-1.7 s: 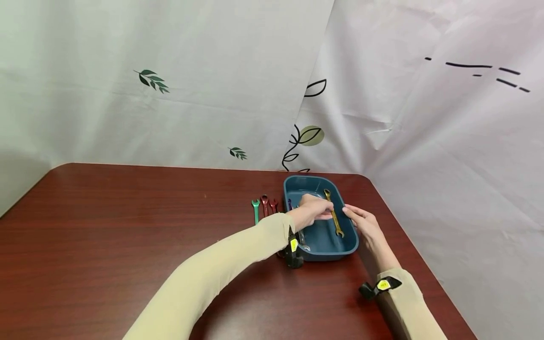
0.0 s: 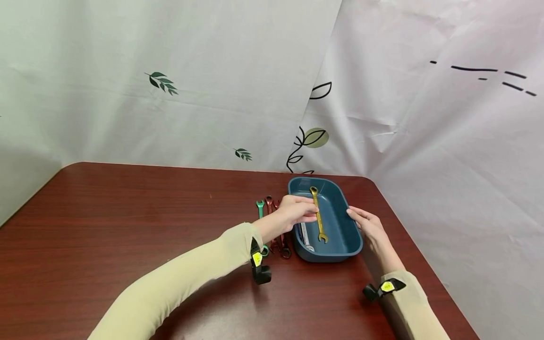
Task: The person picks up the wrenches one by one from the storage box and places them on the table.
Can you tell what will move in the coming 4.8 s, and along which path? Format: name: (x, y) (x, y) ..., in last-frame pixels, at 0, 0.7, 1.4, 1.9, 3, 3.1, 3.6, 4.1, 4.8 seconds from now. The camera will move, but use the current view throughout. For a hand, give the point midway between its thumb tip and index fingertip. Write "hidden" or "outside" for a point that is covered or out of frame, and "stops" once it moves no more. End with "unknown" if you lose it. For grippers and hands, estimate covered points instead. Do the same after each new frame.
gold combination wrench: (319, 214) (307, 214) (294, 213) (281, 211) (259, 213) (257, 213) (253, 216) stops
left hand: (315, 207) (304, 205) (290, 205) (276, 204) (252, 208) (251, 208) (247, 210) stops

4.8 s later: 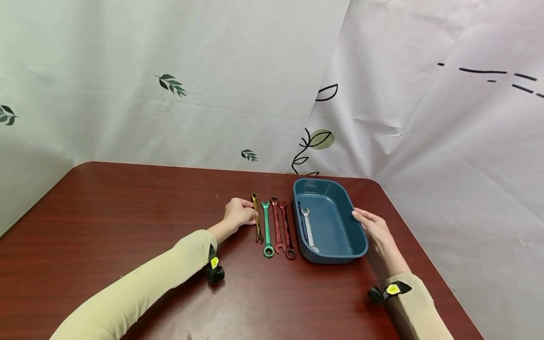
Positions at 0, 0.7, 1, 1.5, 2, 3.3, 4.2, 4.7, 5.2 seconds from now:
left hand: (252, 212) (252, 210) (253, 211) (251, 209) (255, 210) (289, 201) (306, 196) (314, 199) (325, 211)

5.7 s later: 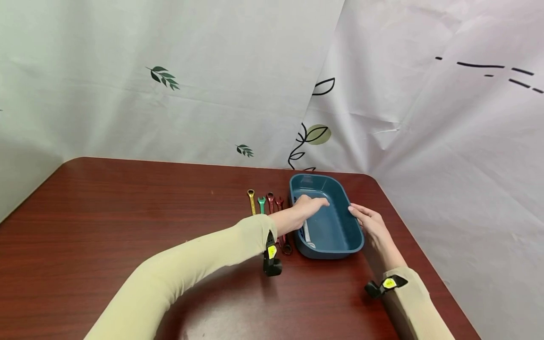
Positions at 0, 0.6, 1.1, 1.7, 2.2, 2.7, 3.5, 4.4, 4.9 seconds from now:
silver open-end wrench: (306, 227) (306, 227) (308, 227) (313, 228) (319, 231) (319, 232) (320, 232) (323, 232) (326, 230)
left hand: (319, 203) (317, 203) (317, 205) (319, 212) (323, 226) (321, 232) (320, 230) (323, 234) (327, 231)

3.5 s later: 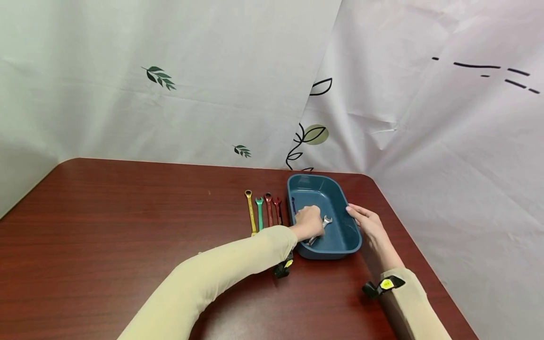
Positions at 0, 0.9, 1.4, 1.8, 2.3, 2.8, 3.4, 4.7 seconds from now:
silver open-end wrench: (318, 232) (321, 232) (323, 230) (326, 224) (328, 220) (328, 215) (326, 208) (307, 200)
left hand: (318, 230) (321, 234) (325, 231) (327, 221) (328, 213) (327, 207) (325, 201) (305, 192)

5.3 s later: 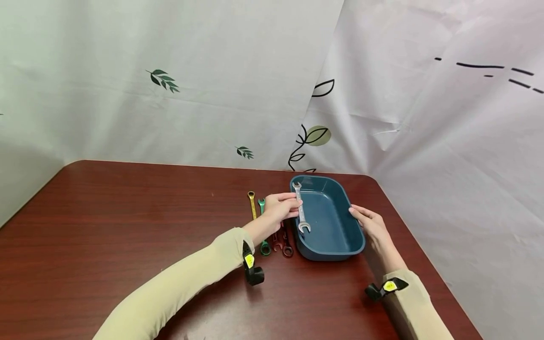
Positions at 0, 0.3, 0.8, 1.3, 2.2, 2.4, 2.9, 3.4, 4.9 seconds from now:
silver open-end wrench: (300, 208) (294, 208) (279, 211) (263, 215) (249, 219) (247, 219) (245, 222) stops
left hand: (296, 197) (290, 199) (274, 203) (257, 208) (244, 212) (242, 212) (240, 214) stops

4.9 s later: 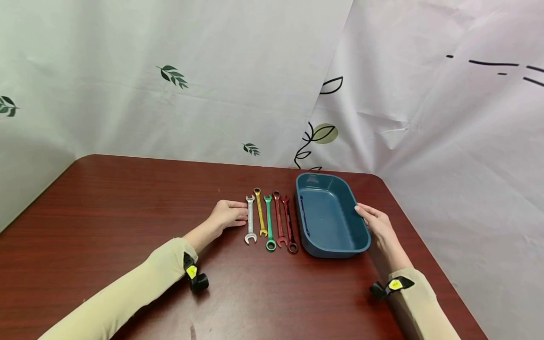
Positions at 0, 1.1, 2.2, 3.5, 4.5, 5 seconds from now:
small purple wrench: (304, 216) (304, 216) (304, 216) hidden (311, 217) (316, 217)
left hand: (243, 211) (261, 208) (304, 199) (325, 197) (321, 201) (318, 200)

